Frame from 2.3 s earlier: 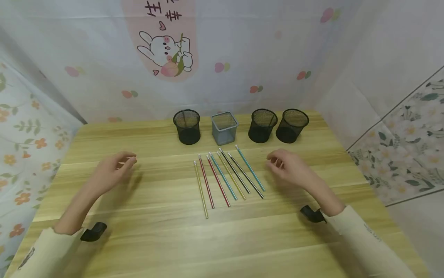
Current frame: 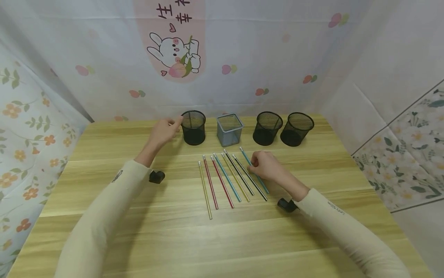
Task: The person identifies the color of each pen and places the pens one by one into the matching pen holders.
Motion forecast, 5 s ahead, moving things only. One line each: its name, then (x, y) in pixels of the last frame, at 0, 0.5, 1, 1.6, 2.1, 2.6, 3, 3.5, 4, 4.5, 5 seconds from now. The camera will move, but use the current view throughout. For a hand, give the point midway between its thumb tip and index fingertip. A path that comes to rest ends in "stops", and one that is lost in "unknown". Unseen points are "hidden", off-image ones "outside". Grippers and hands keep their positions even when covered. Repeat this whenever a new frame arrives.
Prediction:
blue pencil: (255, 171) (254, 171) (259, 169) (263, 165) (267, 160) (269, 157) (274, 151) (281, 145) (287, 139) (287, 139) (295, 127)
right hand: (254, 168) (255, 169) (259, 165) (265, 162) (269, 157) (270, 154) (275, 149) (283, 142) (289, 137) (289, 137) (298, 127)

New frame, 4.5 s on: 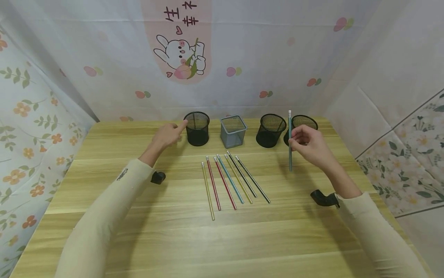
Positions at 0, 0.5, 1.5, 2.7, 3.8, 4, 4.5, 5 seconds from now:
blue pencil: (291, 141) (299, 129) (320, 112) (320, 107) (298, 122) stops
right hand: (293, 139) (302, 129) (323, 112) (324, 107) (312, 116) (306, 120) (285, 133) (275, 142)

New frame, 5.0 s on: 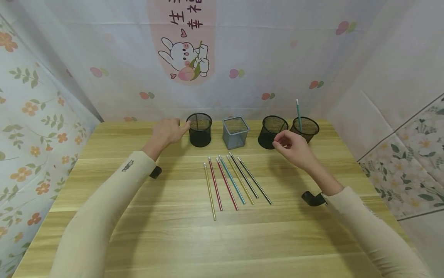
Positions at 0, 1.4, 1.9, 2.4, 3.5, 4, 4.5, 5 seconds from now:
black pencil: (255, 181) (255, 181) (255, 181) (256, 181) (258, 179) (264, 176) (269, 160) (271, 150)
right hand: (277, 143) (255, 164) (252, 167) (252, 170) (254, 172) (260, 165) (268, 149) (272, 141)

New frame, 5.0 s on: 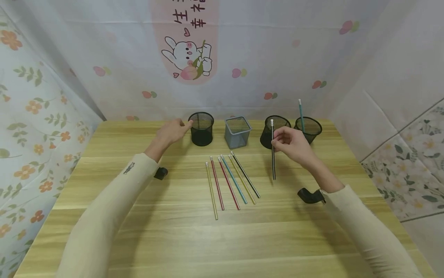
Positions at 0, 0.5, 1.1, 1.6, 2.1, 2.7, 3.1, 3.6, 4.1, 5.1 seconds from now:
black pencil: (273, 150) (277, 140) (284, 128) (289, 121) (297, 107) (291, 106) (287, 110) (284, 115) (273, 121) (273, 121)
right hand: (275, 141) (281, 134) (289, 122) (294, 115) (304, 101) (297, 101) (292, 104) (289, 107) (290, 112) (270, 134)

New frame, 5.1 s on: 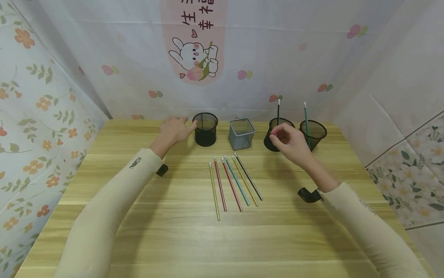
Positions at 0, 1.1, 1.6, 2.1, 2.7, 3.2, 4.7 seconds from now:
right hand: (274, 136) (254, 169) (252, 168) (249, 167) (248, 168) (250, 168) (253, 168)

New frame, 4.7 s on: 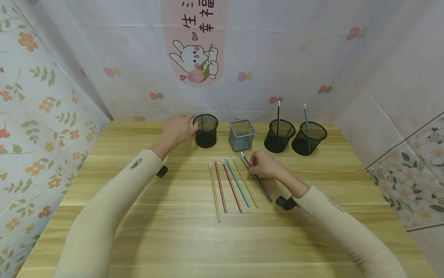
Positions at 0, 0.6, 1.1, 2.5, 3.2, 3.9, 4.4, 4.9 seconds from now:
black pencil: (256, 177) (255, 176) (255, 175) (254, 170) (255, 170) (254, 170) (257, 166) (272, 141)
right hand: (254, 169) (254, 167) (253, 167) (252, 161) (252, 162) (252, 162) (256, 156) (273, 134)

